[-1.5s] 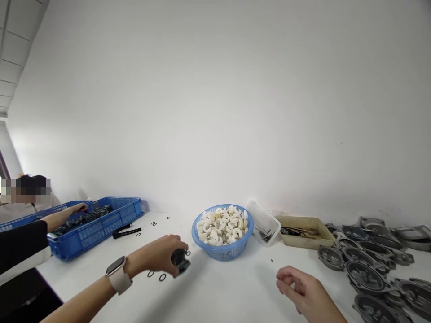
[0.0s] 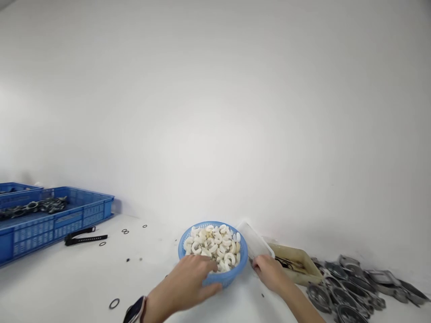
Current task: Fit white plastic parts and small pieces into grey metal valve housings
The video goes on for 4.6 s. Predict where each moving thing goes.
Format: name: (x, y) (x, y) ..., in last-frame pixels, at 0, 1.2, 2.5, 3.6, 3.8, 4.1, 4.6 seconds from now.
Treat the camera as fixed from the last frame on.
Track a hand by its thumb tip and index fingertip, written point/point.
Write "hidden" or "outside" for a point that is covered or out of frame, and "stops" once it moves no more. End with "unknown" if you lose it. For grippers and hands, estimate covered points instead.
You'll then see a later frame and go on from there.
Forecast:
white plastic float: hidden (237, 286) outside outside outside outside outside
left hand: (218, 285)/(215, 281) (237, 284)/(232, 292) outside/(252, 318) outside/(256, 322) outside outside outside
right hand: (262, 265)/(256, 269) (269, 273)/(263, 271) outside (267, 280)/(264, 277) (253, 272)/(254, 265) (251, 266)/(251, 256) (248, 258)/(250, 251)

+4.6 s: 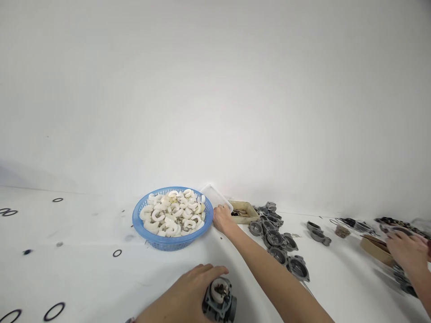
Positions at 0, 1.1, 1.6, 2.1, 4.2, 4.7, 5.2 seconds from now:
grey metal valve housing: (220, 301) (220, 296) hidden hidden hidden hidden (222, 293)
left hand: outside/(226, 271) (219, 302)/(224, 285) unknown
right hand: (208, 216)/(209, 210) (229, 259)/(227, 256) (230, 284)/(230, 270) (226, 278)/(226, 273) unknown

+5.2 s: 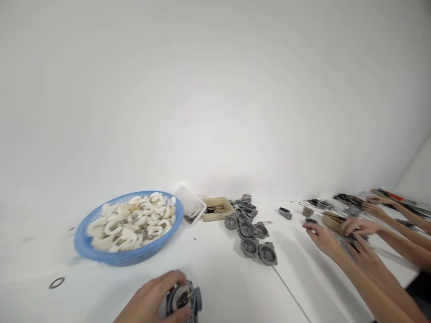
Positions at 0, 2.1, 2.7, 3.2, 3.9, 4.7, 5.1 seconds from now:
left hand: (184, 309)/(186, 291) (186, 301)/(186, 292) (185, 315)/(184, 299) (182, 309)/(185, 295) (189, 321)/(184, 297) (184, 314)/(186, 299) outside/(190, 290)
right hand: (303, 224)/(298, 229) (192, 276)/(191, 270) (189, 283)/(191, 278) (188, 283)/(188, 279) (192, 308)/(190, 293) (197, 308)/(183, 292) (235, 302)/(231, 297)

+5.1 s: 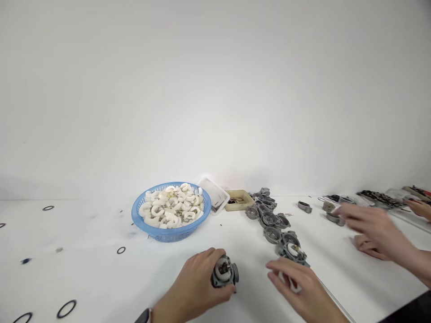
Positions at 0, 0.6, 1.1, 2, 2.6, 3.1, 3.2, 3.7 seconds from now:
grey metal valve housing: (225, 274) (209, 255) (200, 248) (196, 251) stops
white plastic float: (223, 268) (206, 253) (197, 246) stops
grey metal valve housing: (294, 255) (291, 254) (246, 258) (244, 257) (241, 260) (231, 235) (230, 230) (238, 263)
white plastic float: (294, 249) (291, 250) (245, 253) (243, 251) hidden hidden hidden (250, 245)
left hand: (227, 288)/(228, 262) (208, 263)/(210, 247) (198, 252)/(200, 235) (245, 276)/(238, 247) (249, 272)/(239, 252) (246, 226)/(241, 220) (245, 240)/(235, 229) (242, 277)/(232, 250)
right hand: (270, 274)/(265, 271) (284, 256)/(284, 241) (250, 276)/(235, 242) (252, 260)/(245, 252) (256, 223)/(248, 219) (255, 225)/(246, 220) (257, 221)/(248, 214) (254, 251)/(243, 232)

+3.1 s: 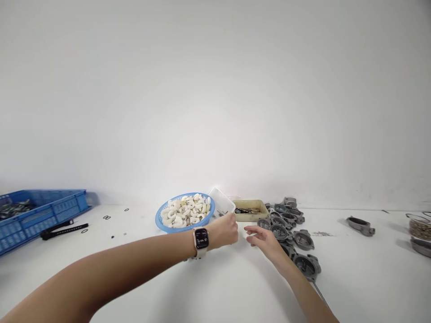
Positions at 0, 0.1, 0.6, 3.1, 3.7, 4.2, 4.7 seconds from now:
grey metal valve housing: (224, 241) (223, 237) (228, 269) hidden (227, 271) (224, 272) (226, 269)
white plastic float: hidden hidden (226, 250) hidden (224, 266) stops
left hand: (240, 236)/(237, 229) (234, 248)/(228, 237) (229, 284)/(228, 257) unknown
right hand: (247, 235)/(244, 229) (249, 231)/(245, 224) (232, 258)/(227, 238) unknown

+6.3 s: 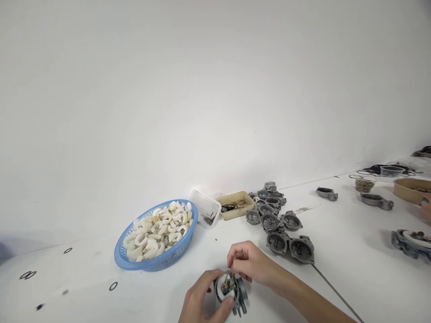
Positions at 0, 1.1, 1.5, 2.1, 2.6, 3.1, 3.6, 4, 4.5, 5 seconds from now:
grey metal valve housing: (231, 292) (228, 295) (232, 249) (238, 273) (217, 298) (222, 292) (218, 299) stops
white plastic float: (226, 286) (206, 270) (192, 259) (194, 260) (215, 287) (221, 287) (217, 290) stops
small metal pin: (204, 248) (204, 248) (204, 248) (204, 248) (204, 248) (209, 257) (215, 266) (220, 275) (224, 278) (223, 280)
left hand: (228, 295)/(225, 275) (207, 273)/(207, 259) (193, 262)/(194, 251) (194, 265)/(194, 256) (217, 302)/(217, 280) (224, 303)/(221, 281) (217, 305)/(217, 288) (216, 306)/(220, 284) (219, 305)/(219, 288) (218, 307)/(219, 284)
right hand: (235, 268)/(230, 268) outside/(223, 276) (242, 270)/(226, 256) (241, 288)/(230, 265) outside/(212, 273) (213, 235)/(214, 229) (214, 243)/(213, 236) (228, 278)/(226, 271) stops

